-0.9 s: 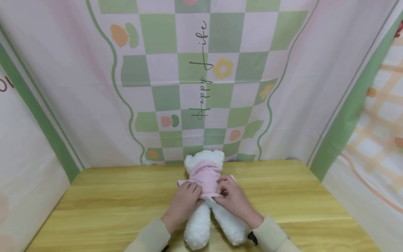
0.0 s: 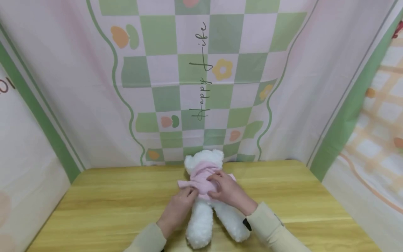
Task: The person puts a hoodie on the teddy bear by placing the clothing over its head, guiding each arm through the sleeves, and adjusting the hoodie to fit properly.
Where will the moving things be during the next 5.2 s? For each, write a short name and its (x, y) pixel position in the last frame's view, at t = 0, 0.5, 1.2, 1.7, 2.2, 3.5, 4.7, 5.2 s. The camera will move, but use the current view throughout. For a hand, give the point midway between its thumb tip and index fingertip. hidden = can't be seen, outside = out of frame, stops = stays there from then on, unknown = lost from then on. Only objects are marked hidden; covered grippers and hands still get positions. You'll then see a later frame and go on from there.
white teddy bear: (207, 198) (208, 198) (209, 200) (210, 200) (211, 200) (199, 200) stops
left hand: (203, 197) (204, 199) (202, 193) (196, 193) (194, 187) (201, 173) (200, 183) (192, 189)
right hand: (218, 187) (221, 188) (222, 188) (224, 188) (229, 185) (223, 197) (225, 180) (224, 183)

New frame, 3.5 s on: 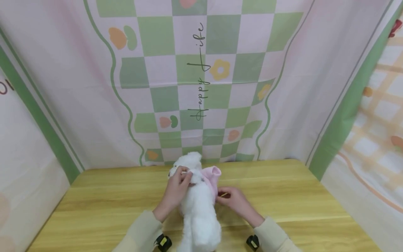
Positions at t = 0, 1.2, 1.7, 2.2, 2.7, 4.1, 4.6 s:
small pink hoodie: (212, 181) (201, 181) (197, 180) (201, 181) (202, 181) (200, 189) (198, 186)
left hand: (200, 173) (199, 182) (192, 189) (196, 188) (205, 186) (209, 195) (200, 189)
right hand: (222, 196) (223, 180) (223, 182) (231, 192) (223, 185) (221, 194) (214, 190)

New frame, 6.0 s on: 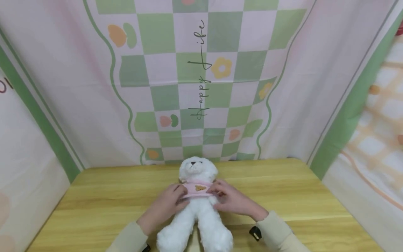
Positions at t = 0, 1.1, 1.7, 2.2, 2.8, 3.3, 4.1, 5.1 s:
left hand: (196, 198) (211, 194) (216, 197) (220, 199) (219, 199) (215, 198) stops

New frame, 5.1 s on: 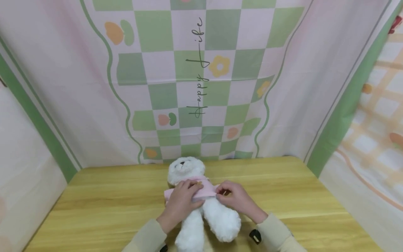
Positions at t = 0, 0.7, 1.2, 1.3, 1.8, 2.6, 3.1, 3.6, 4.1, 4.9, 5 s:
left hand: (212, 194) (212, 195) (195, 197) (195, 197) (194, 192) (183, 184) (186, 188) (190, 189) (185, 189) (190, 195) (191, 196)

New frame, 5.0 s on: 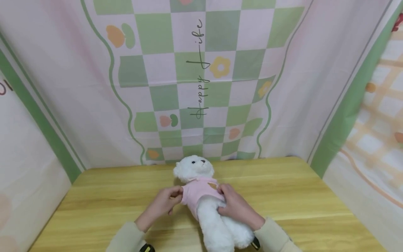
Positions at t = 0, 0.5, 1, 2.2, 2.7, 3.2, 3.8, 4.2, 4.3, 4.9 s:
white teddy bear: (207, 202) (206, 201) (205, 201) (205, 201) (203, 200) (203, 200) (196, 202) stops
left hand: (192, 197) (191, 193) (192, 194) (183, 181) (180, 182) (192, 179) (214, 200) (208, 200) (207, 201) (207, 204)
right hand: (227, 202) (223, 197) (215, 195) (219, 195) (226, 188) (237, 205) (229, 195) (230, 193) (230, 195) (223, 196)

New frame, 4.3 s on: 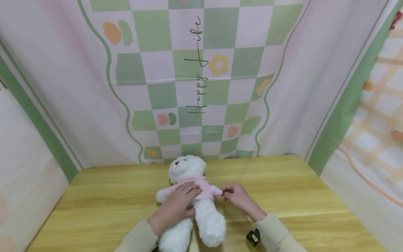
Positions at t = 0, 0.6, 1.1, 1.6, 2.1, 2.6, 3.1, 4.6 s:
left hand: (206, 199) (206, 203) (207, 204) (207, 204) (207, 206) (209, 209) (212, 203) (183, 191)
right hand: (228, 193) (222, 194) (222, 196) (222, 193) (227, 195) (232, 186) (230, 190) (230, 180)

